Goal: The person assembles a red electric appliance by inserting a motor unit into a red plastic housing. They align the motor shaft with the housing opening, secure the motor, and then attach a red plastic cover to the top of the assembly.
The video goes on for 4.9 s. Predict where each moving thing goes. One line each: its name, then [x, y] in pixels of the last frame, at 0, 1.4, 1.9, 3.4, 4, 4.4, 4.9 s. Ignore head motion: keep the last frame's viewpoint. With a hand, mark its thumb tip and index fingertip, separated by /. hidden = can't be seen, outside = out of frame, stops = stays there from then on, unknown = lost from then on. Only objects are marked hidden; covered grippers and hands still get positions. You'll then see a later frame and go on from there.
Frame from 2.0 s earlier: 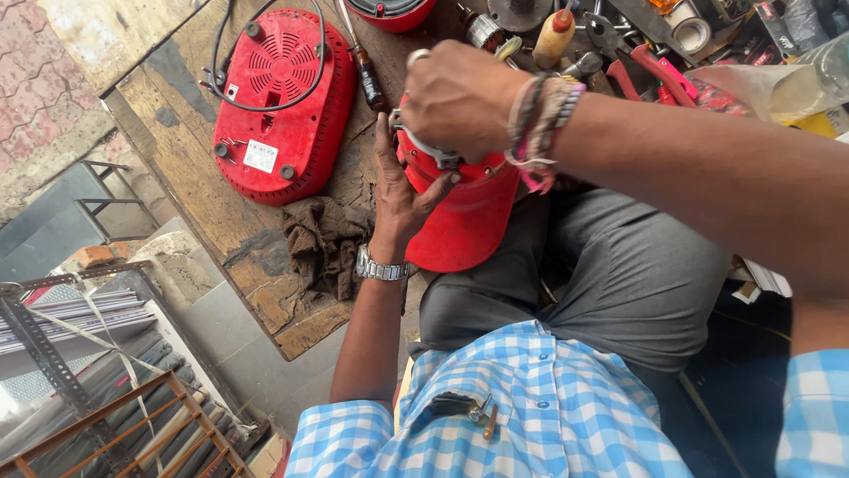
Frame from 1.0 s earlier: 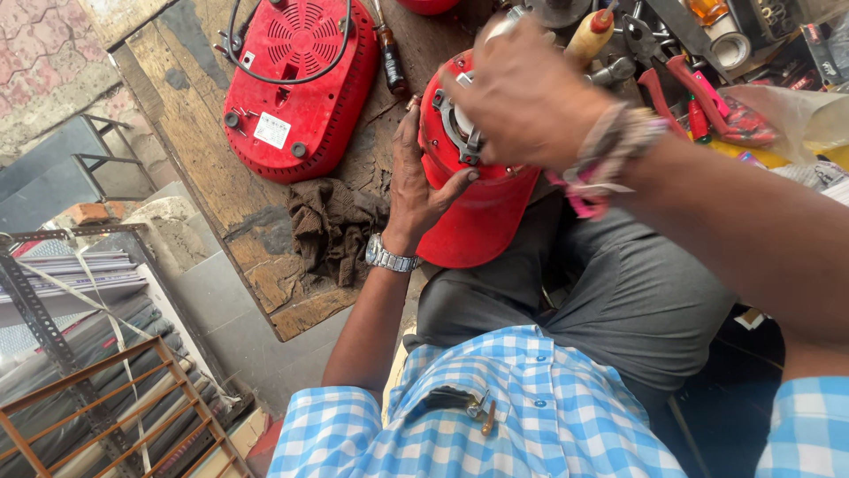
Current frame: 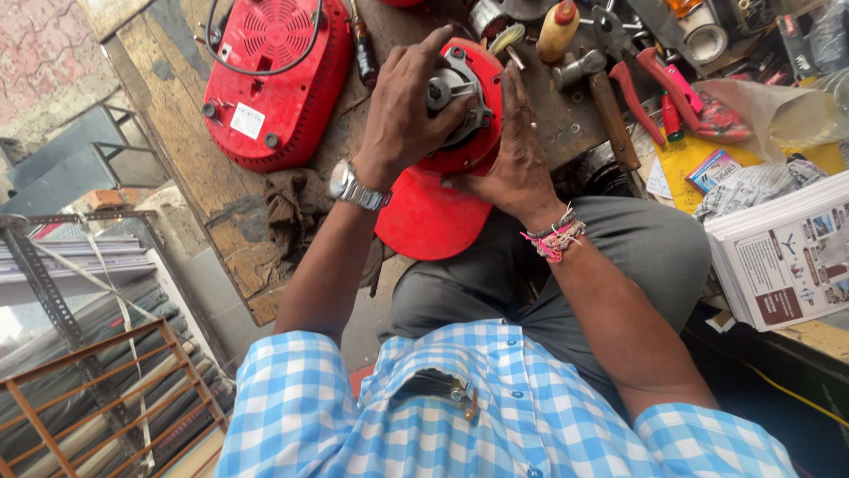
metal motor unit: [448, 101] [455, 107] [439, 108] [434, 113] [428, 110] [426, 112] [433, 120]
left hand: [470, 103]/[448, 22] [482, 101]/[447, 27] [403, 117]/[335, 57] [448, 181]/[359, 111] [448, 182]/[358, 109] [449, 183]/[361, 105] [447, 173]/[400, 119]
right hand: [442, 185]/[513, 72] [452, 193]/[497, 83] [461, 164]/[501, 70] [423, 143]/[421, 80] [420, 146]/[424, 80] [422, 156]/[424, 81] [510, 90]/[498, 56]

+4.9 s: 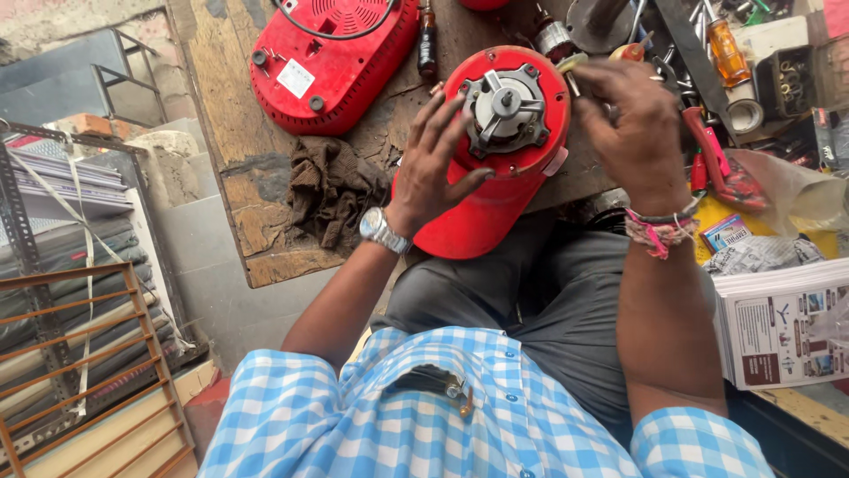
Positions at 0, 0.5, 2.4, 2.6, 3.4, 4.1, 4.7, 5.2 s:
black plastic ring: hidden hidden hidden outside [498, 116] stops
right hand: [574, 108]/[573, 74] [563, 166]/[546, 155] [597, 104]/[607, 80] [601, 79]/[618, 42] [560, 103]/[559, 88] [549, 112]/[551, 95] [547, 113]/[552, 95] [551, 108]/[551, 97]

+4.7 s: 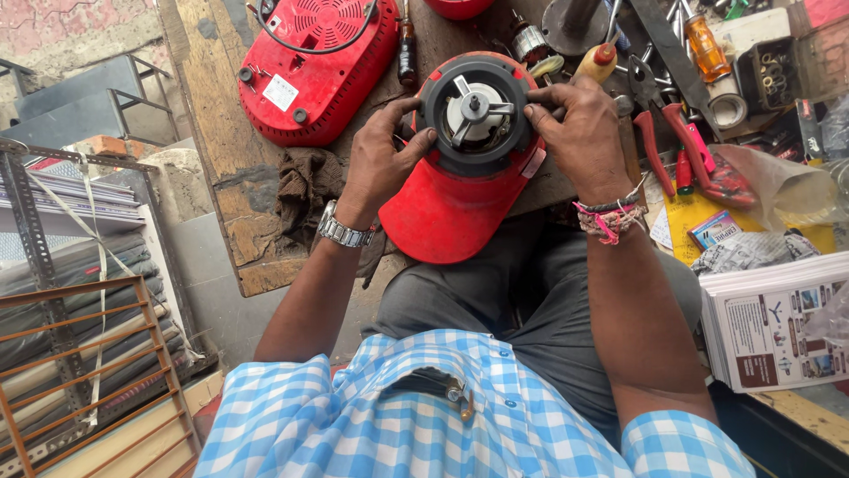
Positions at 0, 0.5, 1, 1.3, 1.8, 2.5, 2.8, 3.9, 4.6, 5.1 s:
red dome-shaped plastic cover: [460, 7] [460, 7] [460, 7] [460, 7] [460, 7] [460, 7] [460, 7] outside outside outside
left hand: [432, 136]/[419, 100] [430, 133]/[415, 102] [437, 71]/[437, 38] [449, 47]/outside [430, 154]/[407, 122] [439, 155]/[427, 117] [448, 169]/[425, 103] [449, 3]/outside [475, 10]/outside outside
right hand: [526, 112]/[531, 93] [530, 106]/[530, 96] [511, 164]/[513, 171] [503, 199]/[499, 197] [525, 99]/[528, 76] [528, 127]/[535, 93] [521, 141]/[531, 89] [555, 107]/[586, 55] [557, 104]/[586, 60] [561, 100]/[591, 56]

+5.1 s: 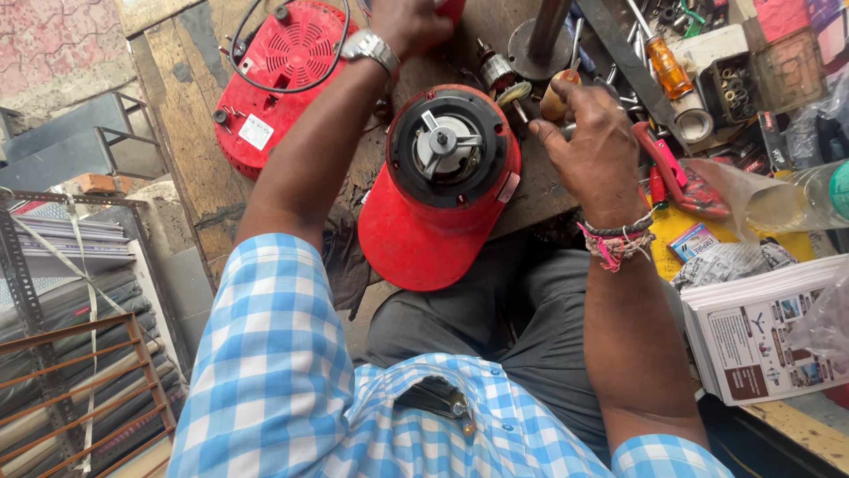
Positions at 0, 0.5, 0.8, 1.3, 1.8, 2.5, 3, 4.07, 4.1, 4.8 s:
red dome-shaped plastic cover: [431, 11] [426, 22] [488, 83] [476, 137] [507, 114] [441, 136] [437, 140] [453, 149] [454, 150] [461, 154]
left hand: [447, 29]/[432, 8] outside [405, 53]/[438, 29] [450, 107]/[472, 53] [417, 18]/[438, 18] [397, 96]/[393, 57] [401, 94]/[395, 60] [487, 170]/[471, 67] [491, 172]/[476, 68] [491, 174]/[486, 78]
right hand: [533, 128]/[558, 84] [527, 100]/[550, 52] [584, 88]/[537, 56] [528, 194]/[580, 44] [586, 120]/[555, 58] [505, 136]/[502, 109] [503, 151]/[505, 126] [539, 139]/[549, 115] [541, 138]/[553, 114] [545, 138]/[568, 109]

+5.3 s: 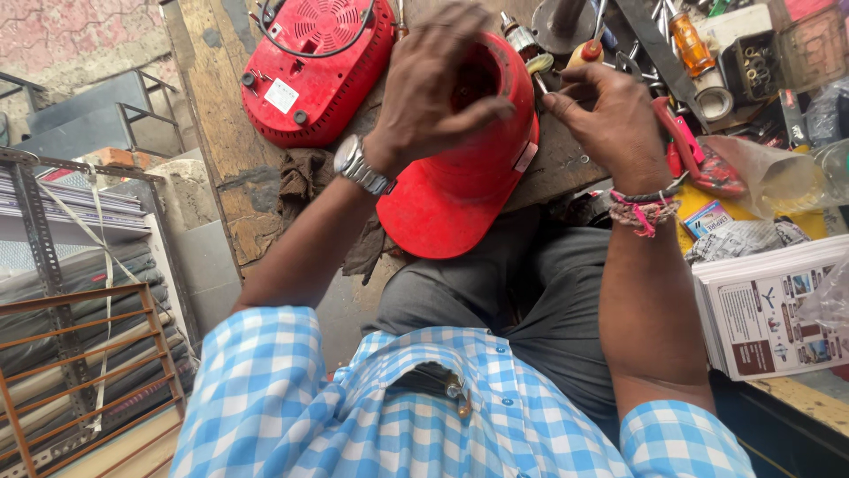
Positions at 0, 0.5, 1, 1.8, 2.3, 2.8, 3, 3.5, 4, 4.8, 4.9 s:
red dome-shaped plastic cover: [479, 98] [466, 104] [465, 88] [472, 93] [476, 77] [475, 79] [473, 84] [464, 49] [479, 22] [468, 39] [472, 43]
left hand: [502, 103]/[479, 13] [420, 105]/[395, 75] [412, 72]/[395, 37] [456, 23]/[474, 9] [447, 1]/[456, 4] [467, 8]/[467, 9] [467, 11]/[468, 10] outside outside outside outside
right hand: [548, 98]/[567, 75] [522, 94]/[526, 72] [533, 91]/[532, 73] [521, 130]/[540, 65] [524, 102]/[537, 48] [523, 104]/[540, 48] [522, 109]/[533, 57] [549, 85]/[571, 15] [550, 64]/[557, 21] [535, 78]/[547, 27] [540, 73]/[551, 27]

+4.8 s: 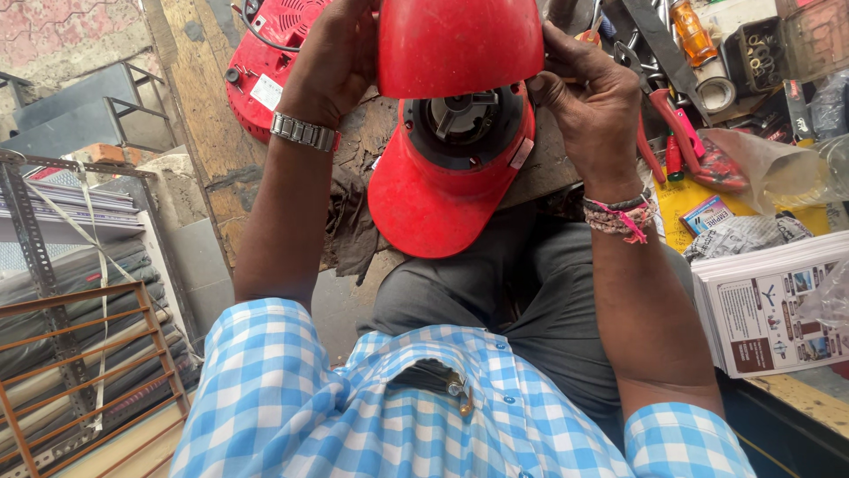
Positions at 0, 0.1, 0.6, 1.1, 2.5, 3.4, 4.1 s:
red plastic appliance housing: [446, 179] [446, 179] [446, 179] [446, 179] [446, 179] [446, 179] [438, 194]
red dome-shaped plastic cover: [460, 40] [464, 44] [461, 82] [462, 93] [463, 96] [468, 85] [452, 106]
left hand: outside outside [421, 109]/[384, 56] [447, 136]/[407, 77] [413, 13]/outside [434, 21]/outside [379, 233]/[397, 238]
right hand: [531, 80]/[542, 26] [536, 75]/[547, 26] [544, 81]/[520, 20] [530, 84]/[506, 27] [488, 108]/[513, 33] [456, 151]/[511, 32] [464, 154]/[464, 114]

